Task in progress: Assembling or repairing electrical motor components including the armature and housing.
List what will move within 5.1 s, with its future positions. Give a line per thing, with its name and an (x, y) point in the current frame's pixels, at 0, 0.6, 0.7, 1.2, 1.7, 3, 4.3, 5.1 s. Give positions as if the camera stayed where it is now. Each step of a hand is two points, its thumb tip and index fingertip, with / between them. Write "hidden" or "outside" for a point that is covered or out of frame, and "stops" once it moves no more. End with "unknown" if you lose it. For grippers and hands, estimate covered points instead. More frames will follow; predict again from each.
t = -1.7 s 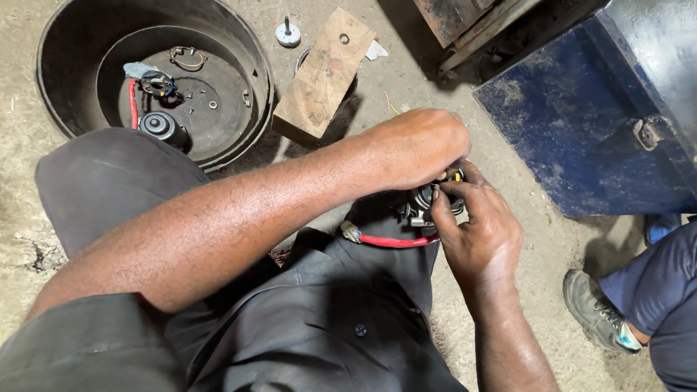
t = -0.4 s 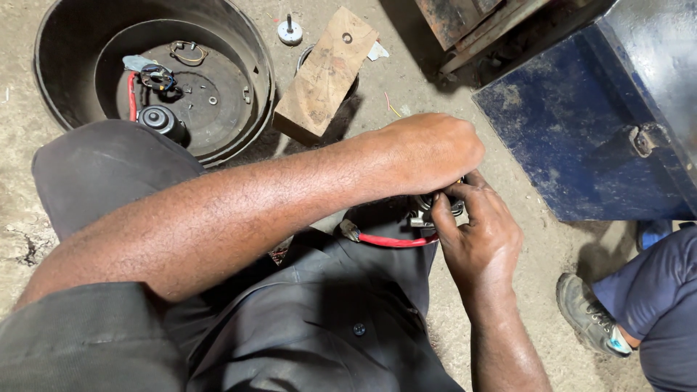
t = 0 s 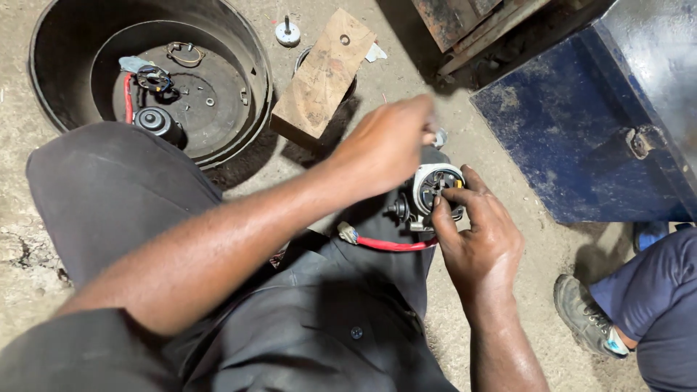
metal motor housing with red cable: (436, 197) (432, 193) (433, 192) (431, 185) (433, 183) (433, 180) (436, 187) (440, 201)
left hand: (430, 138)/(431, 136) (410, 165)/(422, 151) (411, 169)/(426, 153) (421, 186)/(421, 153) (422, 176)/(416, 151) (423, 184)/(421, 151) (424, 177)/(423, 154) (419, 196)/(424, 169)
right hand: (440, 201)/(450, 193) (439, 197)/(448, 187) (439, 197)/(447, 187) (435, 195)/(444, 185) (437, 195)/(446, 184) (441, 189)/(446, 181) (443, 194)/(447, 179) (440, 210)/(446, 196)

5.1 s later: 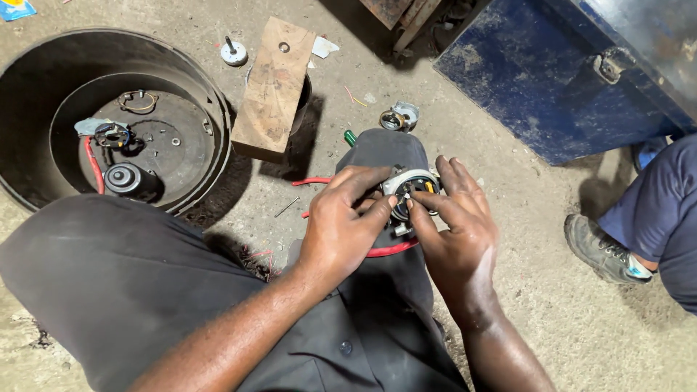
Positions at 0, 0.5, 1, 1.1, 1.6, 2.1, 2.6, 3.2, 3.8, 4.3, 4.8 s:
metal motor housing with red cable: (412, 199) (413, 199) (414, 196) (414, 196) (414, 195) (412, 193) (412, 192) (403, 188) (401, 189) (405, 189) (417, 184)
left hand: (389, 199)/(388, 171) (393, 201)/(391, 172) (394, 197)/(392, 169) (395, 198)/(393, 169) (403, 196)/(393, 166) (397, 196)/(392, 163) (395, 193)/(392, 164) (376, 185)/(376, 161) (385, 190)/(374, 159) (366, 176)/(371, 161) (358, 181)/(356, 165)
right hand: (415, 207)/(417, 192) (419, 206)/(421, 194) (419, 204)/(419, 191) (418, 204)/(420, 191) (419, 201)/(421, 189) (416, 198)/(424, 191) (407, 205)/(415, 190) (383, 203)/(401, 183) (386, 205)/(399, 185) (383, 204)/(404, 185) (396, 196)/(417, 178)

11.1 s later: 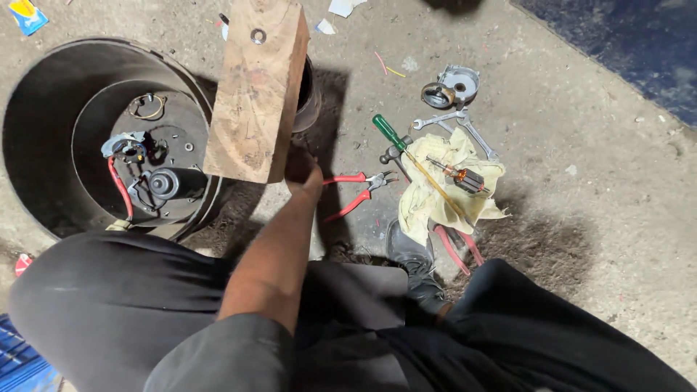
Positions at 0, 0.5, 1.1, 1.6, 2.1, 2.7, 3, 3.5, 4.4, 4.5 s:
metal motor housing with red cable: hidden hidden outside outside outside outside outside (667, 373) (665, 356) (659, 350)
thin wire pin: hidden hidden (356, 135) (432, 262) outside outside (568, 388) (558, 334) hidden hidden
left hand: (306, 166)/(295, 158) (338, 142)/(343, 128) (354, 183)/(370, 169) outside/(421, 391) outside outside outside (589, 359)/(582, 318) (557, 322)/(561, 300) (555, 316)/(560, 292)

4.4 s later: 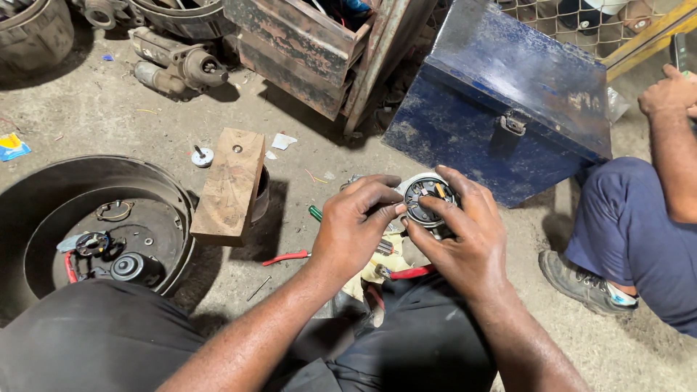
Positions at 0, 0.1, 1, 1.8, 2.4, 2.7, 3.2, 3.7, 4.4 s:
metal motor housing with red cable: (428, 205) (427, 204) (418, 198) (344, 203) (358, 210) (376, 220) (359, 213) (364, 218) (366, 219)
left hand: (400, 208)/(398, 198) (399, 207)/(398, 197) (381, 198)/(378, 176) (313, 222)/(324, 195) (352, 277)/(338, 191) (365, 272)/(353, 196) (353, 254)/(339, 196) (356, 259)/(340, 199) (363, 260)/(340, 203)
right hand: (409, 221)/(423, 196) (410, 221)/(423, 196) (401, 212)/(443, 180) (326, 225)/(372, 171) (337, 230)/(391, 178) (353, 236)/(404, 198) (377, 235)/(388, 201) (390, 242)/(392, 211) (385, 246)/(395, 206)

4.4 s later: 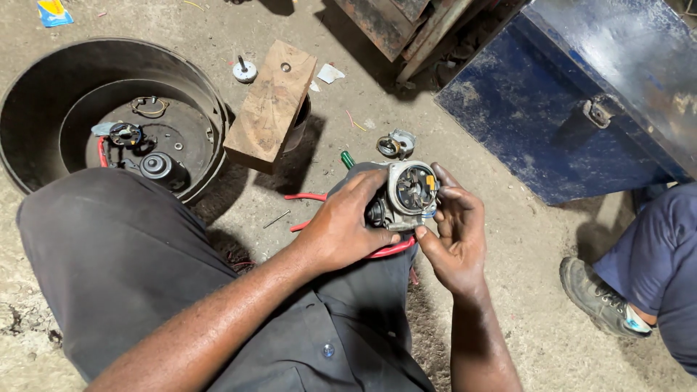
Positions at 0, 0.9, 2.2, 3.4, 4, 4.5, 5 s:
metal motor housing with red cable: (411, 195) (402, 161) (399, 179) (404, 176) (355, 188) (336, 193) (366, 181)
copper-wound motor armature: (405, 216) (405, 216) (405, 216) (405, 216) (405, 216) (417, 224) (410, 214)
left hand: (396, 236)/(388, 171) (410, 204)/(382, 152) (388, 200)/(376, 158) (392, 193)/(387, 144) (348, 212)/(346, 151) (333, 216)/(317, 149) (357, 215)/(333, 145)
right hand: (422, 228)/(446, 190) (436, 157)/(426, 139) (402, 204)/(420, 164) (406, 200)/(414, 163) (465, 235)/(465, 233) (407, 236)/(413, 225) (405, 225)/(413, 213)

